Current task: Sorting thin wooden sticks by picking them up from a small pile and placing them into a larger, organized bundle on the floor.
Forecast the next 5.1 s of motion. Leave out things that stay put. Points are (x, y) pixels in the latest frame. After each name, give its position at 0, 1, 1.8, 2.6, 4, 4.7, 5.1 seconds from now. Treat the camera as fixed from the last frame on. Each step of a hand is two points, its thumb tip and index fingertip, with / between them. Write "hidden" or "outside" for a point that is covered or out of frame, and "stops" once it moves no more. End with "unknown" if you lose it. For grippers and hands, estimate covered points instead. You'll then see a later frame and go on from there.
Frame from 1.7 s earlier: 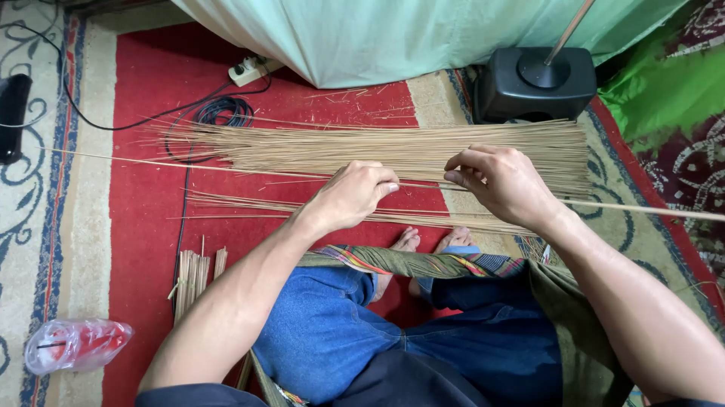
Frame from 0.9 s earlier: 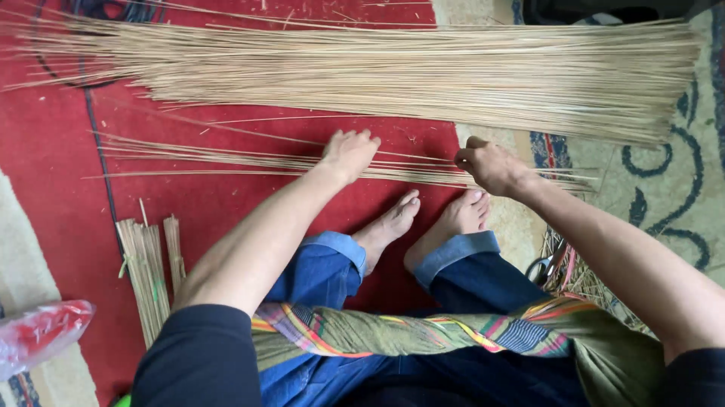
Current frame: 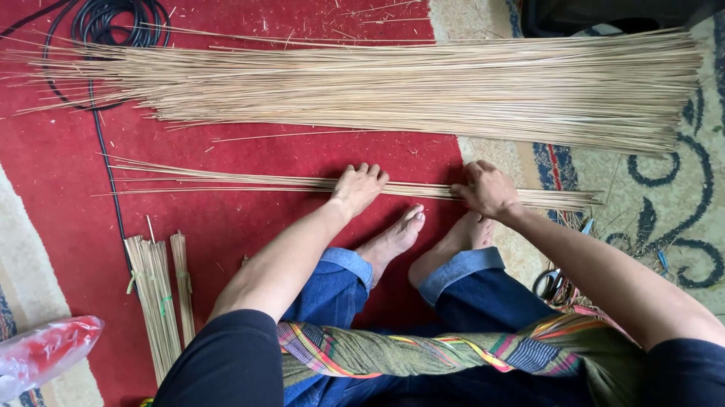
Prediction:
thin wooden stick: hidden hidden (404, 118) (463, 340) outside outside outside
left hand: (365, 185)/(380, 173) (353, 136)/(354, 128) (354, 109)/(354, 117) (278, 313)/(282, 289) outside/(268, 390) outside/(266, 389) outside/(265, 399)
right hand: (455, 191)/(468, 179) (487, 144)/(489, 134) (479, 136)/(486, 117) (555, 387)/(567, 345) outside outside outside

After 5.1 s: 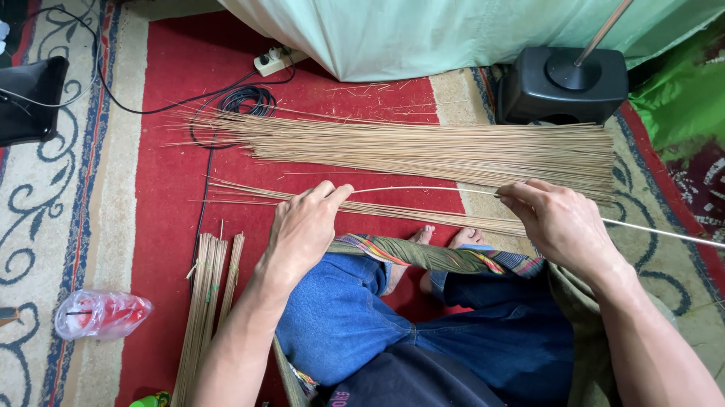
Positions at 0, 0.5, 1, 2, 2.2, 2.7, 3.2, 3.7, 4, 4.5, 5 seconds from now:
thin wooden stick: (473, 191) (475, 197) (477, 196) (475, 205) (476, 210) (469, 211) (481, 201) (483, 205) (474, 197) (458, 207) (446, 209)
left hand: (323, 204)/(346, 183) (319, 209)/(346, 187) (319, 208)/(347, 185) (335, 205)/(355, 194) (329, 201)/(347, 192) (319, 205)/(342, 196) (336, 203)/(341, 203) (385, 205)/(391, 195) (337, 204)/(351, 194) (341, 209)/(357, 200) (375, 211)/(393, 191)
right hand: (507, 201)/(506, 195) (506, 206)/(506, 201) (509, 204)/(509, 199) (458, 215)/(453, 201) (432, 205)/(425, 201) (429, 205)/(416, 195) (430, 203)/(425, 202) (444, 207)/(440, 203) (471, 200)/(468, 197) (467, 209)/(462, 210) (470, 220)/(459, 208)

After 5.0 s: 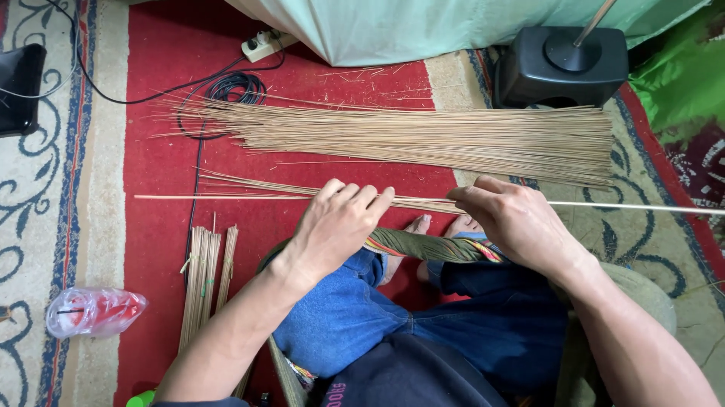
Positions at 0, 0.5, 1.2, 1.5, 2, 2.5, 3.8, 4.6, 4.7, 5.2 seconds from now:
thin wooden stick: (442, 200) (432, 192) (403, 192) (400, 190) (398, 191) (383, 193) (363, 198) (365, 200) (365, 203) (357, 206)
left hand: (369, 202)/(388, 181) (347, 202)/(360, 189) (336, 198)/(355, 183) (351, 197)/(350, 192) (332, 196)/(330, 200) (349, 195)/(342, 200) (346, 206)/(364, 193) (384, 209)/(390, 209) (385, 213)/(392, 215) (394, 219)/(396, 224)
right hand: (466, 211)/(455, 198) (491, 196)/(481, 190) (491, 199)/(482, 193) (493, 197)/(483, 189) (503, 196)/(488, 190) (478, 206)/(469, 200) (489, 203)/(481, 205) (466, 217)/(461, 205) (461, 221)/(458, 208) (449, 222)/(447, 220)

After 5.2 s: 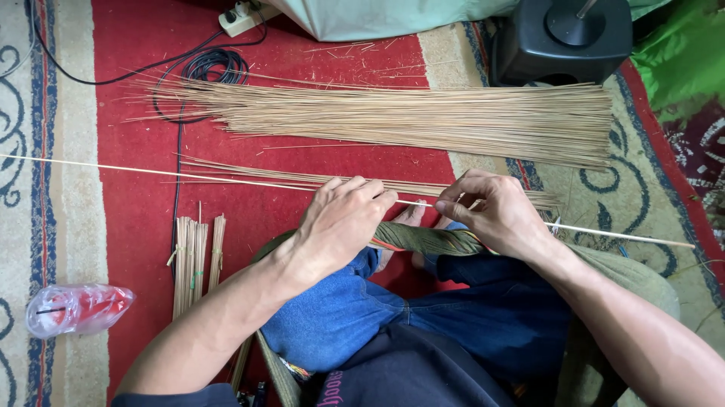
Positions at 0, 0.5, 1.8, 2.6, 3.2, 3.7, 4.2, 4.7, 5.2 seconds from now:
thin wooden stick: (346, 193) (336, 187) (336, 202) (341, 200) (359, 212) (378, 215) (361, 205) (357, 201) (353, 195)
left hand: (384, 206)/(386, 212) (386, 204)/(394, 205) (374, 208)/(381, 213) (365, 204)/(379, 210) (366, 212)/(377, 217) (362, 215)/(374, 220) (387, 212)/(419, 197) (382, 206)/(409, 209) (382, 197)/(395, 203)
right hand: (442, 209)/(439, 207) (448, 206)/(443, 211) (434, 209)/(437, 213) (447, 184)/(456, 217) (442, 223)/(440, 227) (441, 226)/(439, 224) (427, 218)/(435, 214) (429, 214)/(438, 205) (434, 204)/(439, 200)

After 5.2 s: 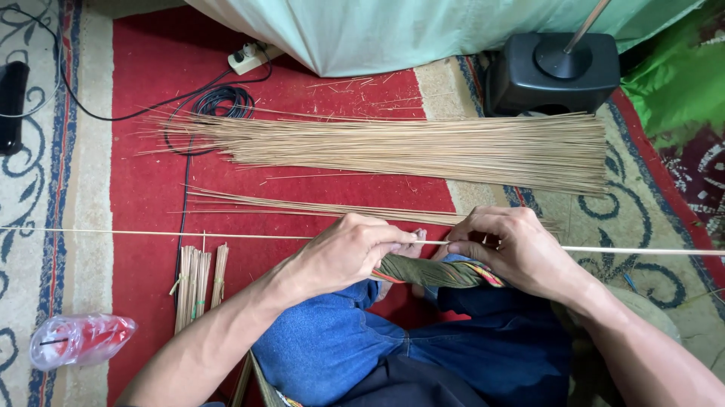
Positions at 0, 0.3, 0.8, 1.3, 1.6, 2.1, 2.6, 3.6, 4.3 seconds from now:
thin wooden stick: (368, 240) (362, 234) (356, 173) (377, 180) (380, 180) hidden hidden hidden hidden
thin wooden stick: hidden hidden hidden hidden hidden hidden hidden (440, 140) (486, 194)
left hand: (397, 242)/(411, 248) (379, 240)/(412, 232) (397, 183)/(396, 185) (382, 183)/(385, 186) (385, 177)/(384, 184) (378, 191)/(381, 192) (364, 180)/(368, 161) (362, 139)/(372, 143) (398, 178)/(407, 187)
right hand: (450, 249)/(455, 245) (476, 244)/(468, 236) (469, 187)/(469, 188) (458, 190)/(450, 193) (455, 186)/(448, 190) (445, 190)/(437, 188) (452, 165)/(448, 160) (459, 139)/(454, 141) (485, 193)/(467, 188)

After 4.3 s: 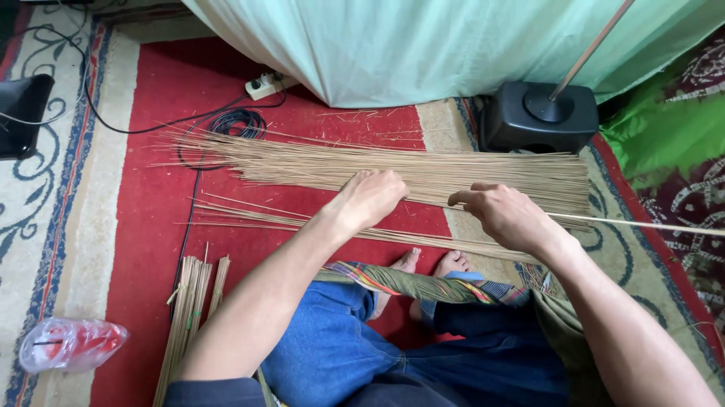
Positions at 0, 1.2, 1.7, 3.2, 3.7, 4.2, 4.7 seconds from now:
thin wooden stick: (470, 208) (486, 203) (484, 210) (476, 178) (476, 151) (479, 169) (479, 148)
left hand: (389, 191)/(397, 200) (422, 197)/(431, 185) (417, 182)/(425, 183) (352, 169)/(354, 171) (351, 146)/(357, 144) (350, 163)/(353, 162) (346, 149)/(340, 152)
right hand: (468, 206)/(452, 202) (485, 207)/(470, 201) (481, 210)/(469, 211) (514, 185)/(516, 182) (518, 176)/(516, 168) (523, 185)/(518, 175) (530, 167)/(527, 164)

